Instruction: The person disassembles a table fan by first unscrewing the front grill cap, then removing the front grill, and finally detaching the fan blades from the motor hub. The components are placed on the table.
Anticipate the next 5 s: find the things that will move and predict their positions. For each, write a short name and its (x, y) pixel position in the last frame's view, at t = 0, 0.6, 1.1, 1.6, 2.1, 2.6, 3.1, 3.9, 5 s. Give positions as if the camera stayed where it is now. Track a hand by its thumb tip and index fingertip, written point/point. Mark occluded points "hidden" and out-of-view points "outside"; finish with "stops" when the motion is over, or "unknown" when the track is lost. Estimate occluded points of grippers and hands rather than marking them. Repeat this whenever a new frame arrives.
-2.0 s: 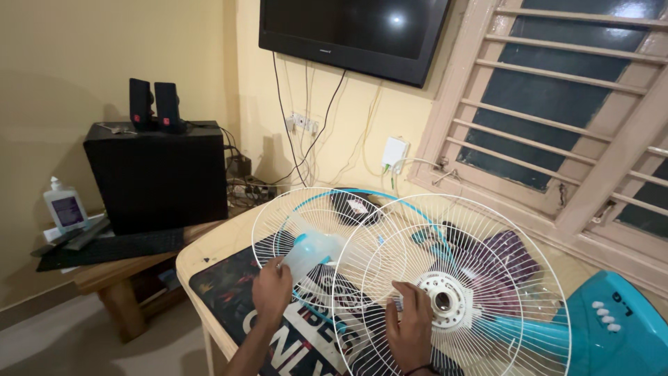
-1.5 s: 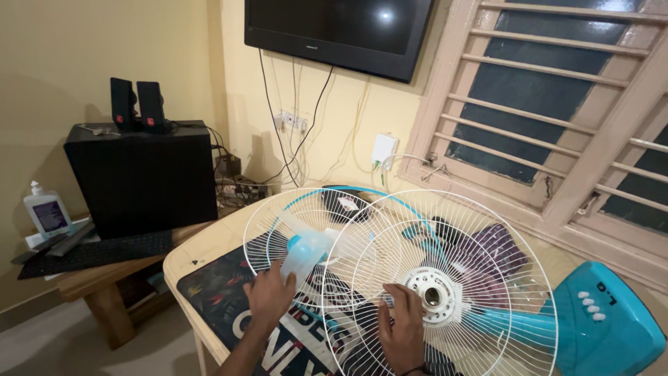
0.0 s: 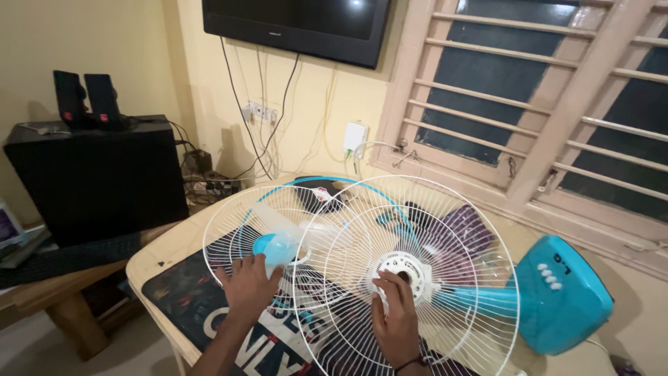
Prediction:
left hand: (281, 268)/(262, 261) (308, 285)/(296, 269) (313, 314)/(289, 297) (305, 313)/(286, 288) (304, 297)/(291, 280) (301, 285)/(295, 269) (302, 260)/(300, 246) (301, 255)/(299, 251) (292, 269)/(298, 264)
right hand: (377, 295)/(376, 281) (455, 322)/(455, 308) (524, 342)/(525, 329) (537, 345)/(586, 337) (543, 336)/(593, 329) (570, 306)/(606, 295) (584, 301)/(614, 302) (579, 327)/(596, 339) (581, 325)/(603, 333)

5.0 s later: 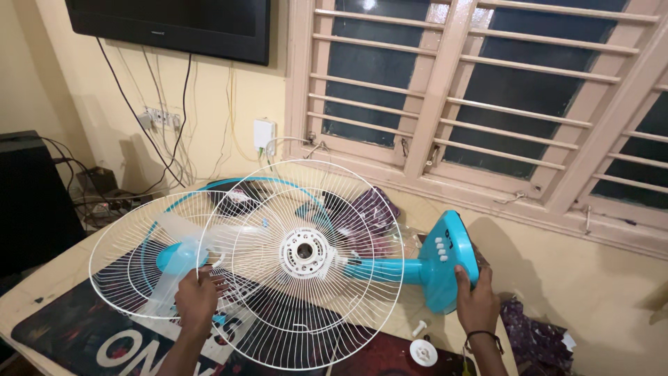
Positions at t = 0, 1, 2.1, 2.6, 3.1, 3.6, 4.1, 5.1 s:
left hand: (205, 273)/(212, 267) (219, 240)/(219, 240) (209, 289)/(187, 276) (248, 310)/(237, 338) (256, 327)/(249, 331) (264, 324)/(249, 321) (253, 317)/(245, 318) (270, 306)/(263, 304)
right hand: (458, 267)/(475, 270) (453, 256)/(470, 260) (452, 267)/(471, 278) (431, 293)/(458, 281) (427, 299)/(444, 291) (428, 298)/(444, 299) (424, 295)/(440, 297) (442, 306)/(461, 308)

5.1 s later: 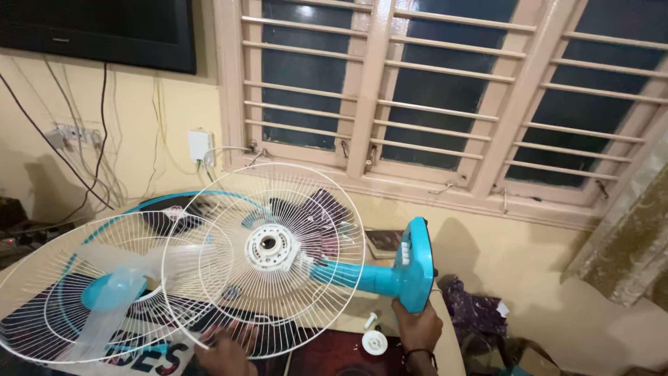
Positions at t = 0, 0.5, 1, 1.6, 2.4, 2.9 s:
teal table fan body with white rear grill: (297, 259) (315, 260) (320, 252) (318, 249) (305, 255) (297, 256)
left hand: (222, 328)/(214, 327) (236, 299)/(229, 300) (239, 282)/(234, 280) (234, 261)/(235, 264) (218, 235)/(216, 239) (200, 249)/(212, 266)
right hand: (394, 300)/(412, 299) (401, 298)/(420, 296) (401, 296)/(424, 290) (392, 293)/(431, 271) (346, 303)/(383, 271) (310, 320)/(345, 286)

